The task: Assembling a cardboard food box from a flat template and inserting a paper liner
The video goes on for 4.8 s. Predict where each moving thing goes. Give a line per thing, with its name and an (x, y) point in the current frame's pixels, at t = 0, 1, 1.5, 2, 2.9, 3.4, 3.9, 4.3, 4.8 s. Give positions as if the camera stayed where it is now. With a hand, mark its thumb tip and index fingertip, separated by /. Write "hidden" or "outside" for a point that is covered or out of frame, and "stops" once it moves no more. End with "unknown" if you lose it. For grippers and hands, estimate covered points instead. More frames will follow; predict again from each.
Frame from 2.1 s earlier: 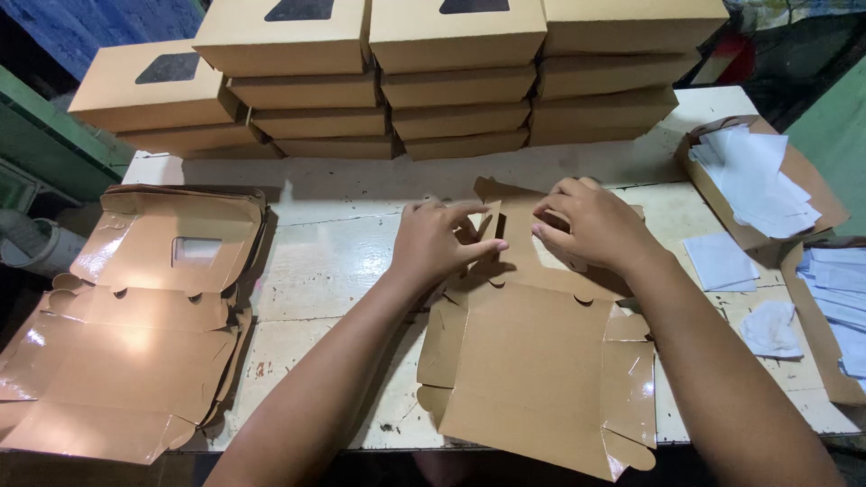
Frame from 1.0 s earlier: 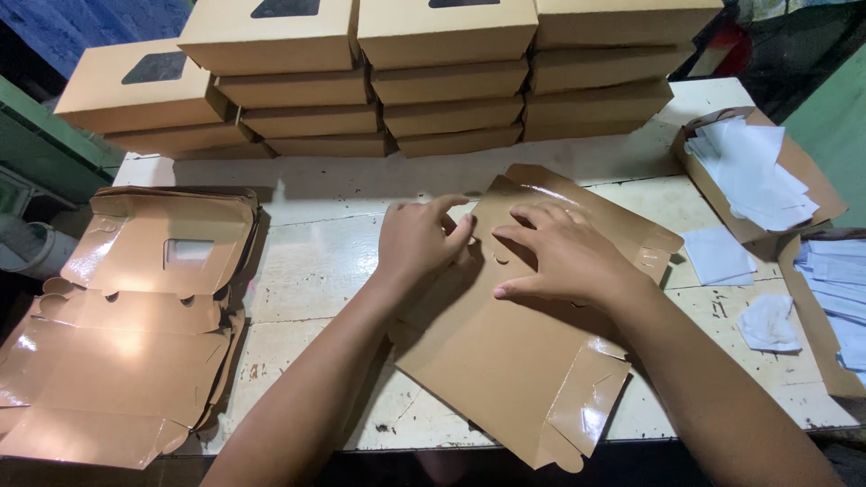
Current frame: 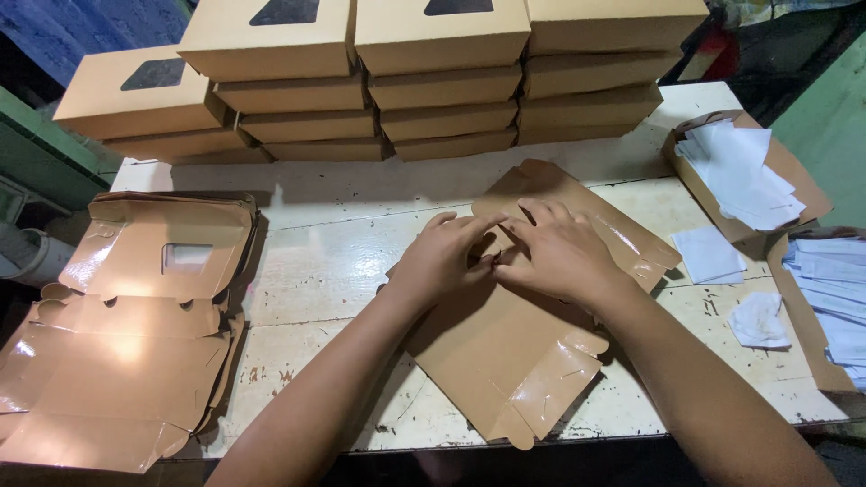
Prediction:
brown cardboard food box template with window: (530, 298) (529, 292) (535, 287) (539, 280) (548, 272) (549, 269) (548, 267) stops
left hand: (487, 263)/(505, 216) (468, 244)/(471, 195) (477, 244)/(493, 185) (497, 267)/(515, 201) (492, 263)/(505, 202) (465, 233)/(462, 178) (460, 236)/(464, 185) (415, 230)/(406, 184) (416, 221)/(412, 211)
right hand: (496, 268)/(504, 223) (488, 300)/(476, 242) (488, 293)/(485, 231) (502, 269)/(509, 248) (513, 258)/(508, 220) (506, 281)/(483, 219) (476, 297)/(472, 233) (472, 287)/(476, 228) (458, 282)/(467, 218)

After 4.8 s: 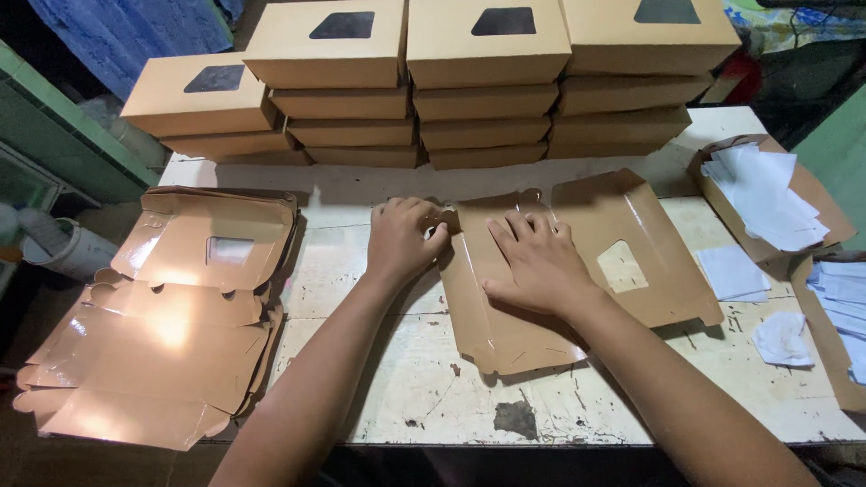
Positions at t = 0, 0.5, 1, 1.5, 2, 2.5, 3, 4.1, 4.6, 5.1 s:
brown cardboard food box template with window: (568, 273) (569, 271) (572, 270) (556, 264) (556, 267) (565, 263) (563, 264) (542, 263) (557, 249) (561, 256)
left hand: (445, 227)/(441, 217) (441, 248)/(449, 238) (447, 258)/(446, 248) (434, 217)/(442, 205) (441, 219)/(446, 179) (467, 258)/(483, 211) (457, 268)/(486, 251) (449, 249)/(451, 232) (500, 273)/(502, 252) (489, 285)/(505, 274)
right hand: (484, 287)/(495, 226) (488, 282)/(499, 230) (490, 283)/(491, 242) (500, 337)/(486, 257) (483, 331)/(477, 260) (506, 314)/(486, 263) (519, 288)/(500, 258) (525, 273)/(513, 250) (534, 260)/(524, 224) (530, 254)/(523, 222)

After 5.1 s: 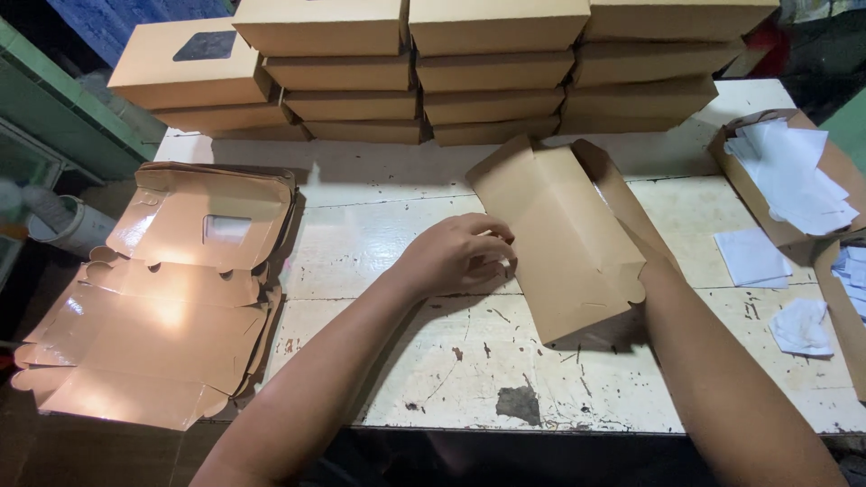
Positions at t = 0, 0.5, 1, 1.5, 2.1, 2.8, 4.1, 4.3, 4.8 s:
brown cardboard food box template with window: (571, 239) (574, 234) (604, 217) (607, 210) (581, 237) (540, 300) (509, 277) (511, 265) (507, 264)
left hand: (496, 270)/(512, 259) (495, 270)/(504, 262) (509, 295)/(547, 240) (519, 299)/(554, 234) (513, 259)/(534, 205) (433, 196)/(443, 177) (438, 218)/(431, 207) (411, 203)/(419, 157) (480, 227)/(460, 160)
right hand: (539, 238)/(532, 203) (557, 270)/(552, 240) (561, 281)/(559, 251) (549, 245)/(549, 214) (539, 225)/(542, 200) (507, 315)/(494, 264) (504, 293)/(508, 241) (512, 276)/(514, 232) (514, 267)/(506, 226)

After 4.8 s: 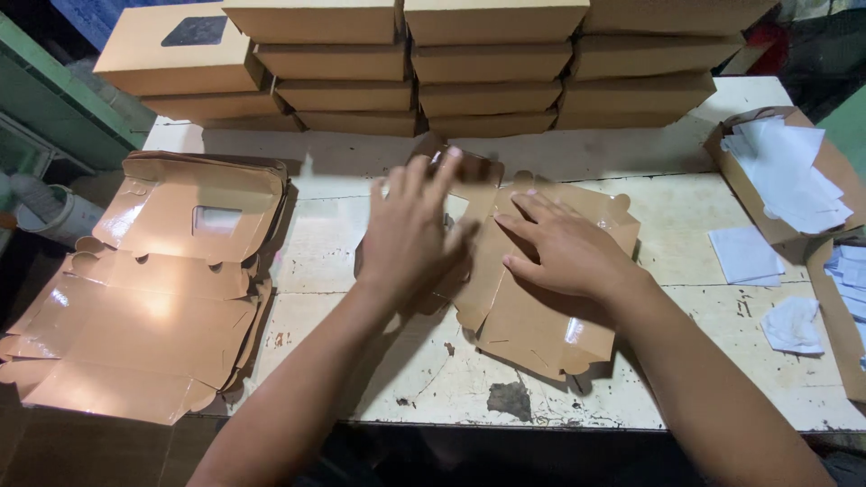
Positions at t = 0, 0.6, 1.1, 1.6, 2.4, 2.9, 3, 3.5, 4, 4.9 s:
brown cardboard food box template with window: (498, 257) (473, 256) (459, 262) (457, 260) (467, 259) (463, 264) stops
left hand: (471, 219)/(453, 151) (514, 311)/(496, 226) (531, 210)/(534, 160) (519, 195)/(524, 179) (528, 202)/(532, 189) (532, 205)/(537, 186) (534, 205)/(541, 186) (540, 200)/(552, 189) (542, 202)/(554, 194) (543, 207)/(555, 195)
right hand: (505, 260)/(498, 219) (573, 179)/(585, 168) (545, 190)/(542, 176) (544, 200)/(536, 185) (592, 183)/(551, 191) (587, 170)/(563, 183) (577, 171)/(559, 187) (560, 182)/(545, 188) (553, 192)/(550, 202) (550, 200)/(544, 199)

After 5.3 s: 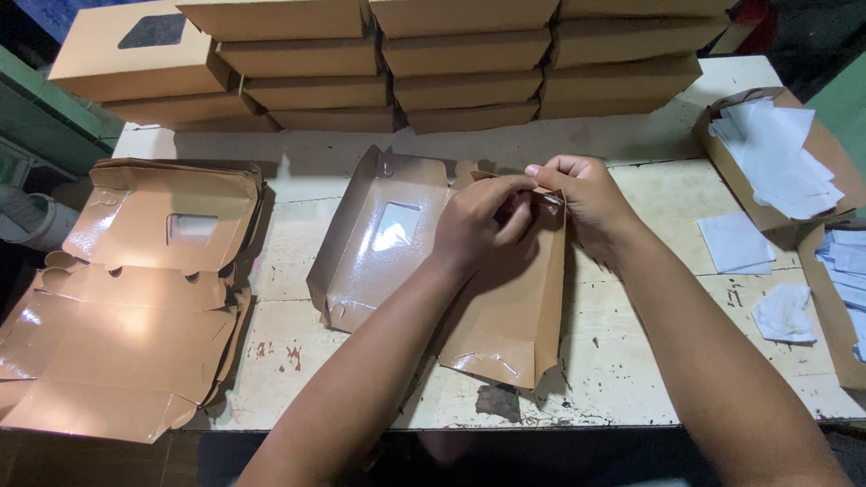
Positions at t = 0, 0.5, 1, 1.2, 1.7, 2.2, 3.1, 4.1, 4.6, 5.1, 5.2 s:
brown cardboard food box template with window: (444, 265) (444, 264) (447, 264) (448, 264) (446, 264) (436, 260) (433, 257) (437, 215) (425, 212) stops
left hand: (525, 202)/(536, 185) (529, 205)/(539, 188) (538, 207)/(545, 191) (538, 206)/(545, 192) (540, 211)/(551, 190) (514, 195)/(529, 173) (519, 203)/(509, 200) (504, 246)/(504, 245) (484, 220)/(490, 221) (490, 224)/(491, 231) (492, 226)/(496, 234)
right hand: (522, 171)/(536, 186) (518, 181)/(534, 197) (523, 178)/(516, 167) (525, 179)/(517, 159) (530, 168)/(517, 157) (523, 186)/(498, 161) (530, 177)/(505, 156) (552, 174)/(535, 176) (539, 229)/(547, 223) (512, 218)/(550, 225) (510, 216)/(550, 225)

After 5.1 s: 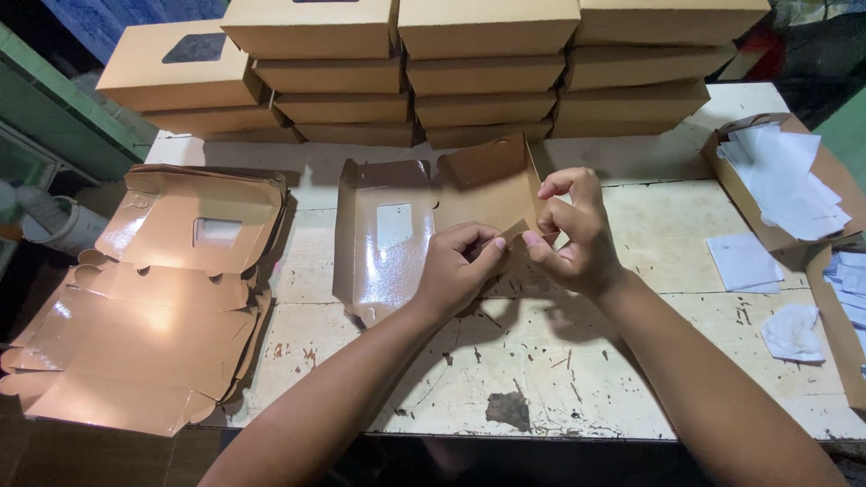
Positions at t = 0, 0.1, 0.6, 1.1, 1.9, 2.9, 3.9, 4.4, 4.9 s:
brown cardboard food box template with window: (438, 225) (438, 224) (437, 223) (437, 224) (436, 221) (436, 200) (466, 145) (560, 241) (558, 238)
left hand: (504, 238)/(504, 244) (506, 240)/(509, 247) (505, 246)/(507, 252) (499, 238)/(507, 243) (493, 232)/(508, 215) (564, 389)/(552, 374) (442, 217)/(430, 190) (478, 235)/(500, 196) (479, 231)/(499, 196)
right hand: (525, 232)/(562, 240) (523, 231)/(562, 241) (520, 219)/(542, 232) (515, 224)/(539, 228) (507, 226)/(505, 195) (547, 240)/(555, 226) (471, 281)/(462, 268) (480, 259)/(481, 237) (474, 252)/(486, 233)

